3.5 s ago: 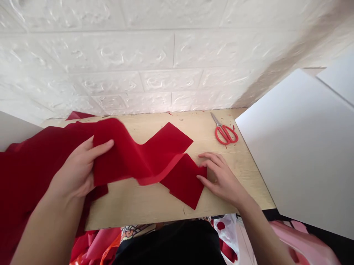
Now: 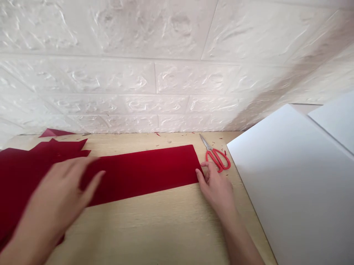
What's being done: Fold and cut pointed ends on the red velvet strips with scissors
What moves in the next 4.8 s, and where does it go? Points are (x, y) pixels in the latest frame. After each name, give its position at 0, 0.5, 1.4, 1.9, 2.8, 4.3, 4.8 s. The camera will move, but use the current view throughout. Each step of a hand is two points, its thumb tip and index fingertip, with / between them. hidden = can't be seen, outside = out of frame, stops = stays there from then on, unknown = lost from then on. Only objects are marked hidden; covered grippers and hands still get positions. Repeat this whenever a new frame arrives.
long red velvet strip: (130, 175) (123, 176) (123, 174) (125, 173) (122, 176) (119, 178) (121, 174)
right hand: (199, 170)/(200, 168) (199, 170)/(200, 169) (197, 171)/(200, 169) (196, 170)/(199, 168) (197, 170)/(199, 168) (173, 163)/(179, 147) (180, 161)/(186, 144)

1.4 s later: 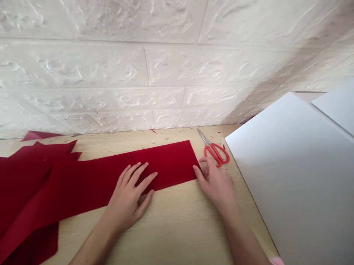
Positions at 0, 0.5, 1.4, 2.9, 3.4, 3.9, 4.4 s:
long red velvet strip: (119, 175) (121, 174) (118, 177) (115, 180) (117, 175) (131, 172) (134, 174)
left hand: (148, 190)/(157, 173) (149, 189)/(157, 173) (149, 189)/(157, 173) (150, 188)/(157, 171) (150, 188)/(155, 171) (121, 169)/(110, 151) (98, 169)/(87, 155)
right hand: (196, 167)/(200, 165) (196, 166)/(199, 164) (197, 166)/(199, 164) (172, 160)/(177, 143) (179, 157)/(184, 139) stops

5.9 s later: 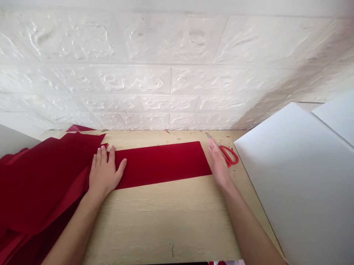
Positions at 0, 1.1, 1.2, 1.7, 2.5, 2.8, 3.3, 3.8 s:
long red velvet strip: (155, 164) (155, 164) (155, 164) (154, 163) (150, 163) (147, 163) stops
left hand: (123, 159)/(110, 148) (123, 158)/(111, 148) (123, 158)/(111, 147) (123, 158)/(111, 147) (114, 154)/(108, 145) (78, 155)/(78, 144) (102, 155)/(105, 149) (108, 179)/(108, 180)
right hand: (211, 149)/(209, 137) (196, 159)/(192, 146) (196, 159)/(193, 146) (194, 155)/(193, 144) (186, 153)/(192, 140) stops

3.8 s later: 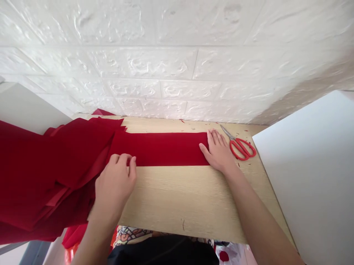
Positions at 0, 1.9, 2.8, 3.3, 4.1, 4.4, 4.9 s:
long red velvet strip: (163, 149) (167, 143) (173, 143) (155, 144) (155, 146) (164, 146) (171, 146)
left hand: (131, 156)/(128, 158) (151, 131)/(143, 120) (171, 142)/(168, 147) (134, 151)/(136, 145) (162, 132)/(163, 130) (173, 133)/(171, 134) (188, 142)/(188, 137)
right hand: (200, 143)/(208, 131) (228, 133)/(215, 128) (201, 147)/(199, 140) (192, 154)/(187, 147) (194, 154)/(188, 147) (209, 143)/(205, 137) (220, 142)/(218, 142)

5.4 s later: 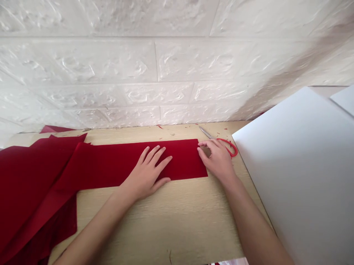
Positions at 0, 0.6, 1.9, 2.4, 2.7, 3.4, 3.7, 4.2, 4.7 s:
long red velvet strip: (138, 163) (136, 162) (136, 163) (136, 160) (137, 159) (141, 163) (152, 165) (152, 167) (149, 162)
left hand: (170, 177)/(172, 157) (169, 176)/(169, 155) (97, 159)/(80, 140) (140, 179)/(142, 179) (138, 176)/(142, 179) (105, 190)/(110, 179) (78, 190)/(104, 177) (85, 192)/(100, 184) (79, 177)/(92, 173)
right hand: (200, 147)/(198, 146) (176, 157)/(181, 139) (176, 157)/(183, 140) (175, 157)/(182, 139) (178, 155)/(181, 140) (179, 172)/(176, 172) (190, 178)/(188, 178) (210, 173)/(205, 172) (202, 161)/(201, 163)

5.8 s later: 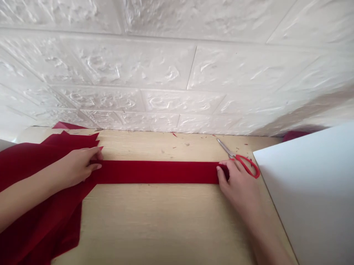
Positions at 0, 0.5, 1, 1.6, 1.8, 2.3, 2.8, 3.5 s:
right hand: (220, 166)/(220, 166) (223, 166)/(220, 164) (223, 166)/(221, 163) (227, 167)/(223, 161) (226, 167)/(219, 162) (225, 168)/(219, 165) (225, 169)/(220, 165) (56, 199)/(86, 160)

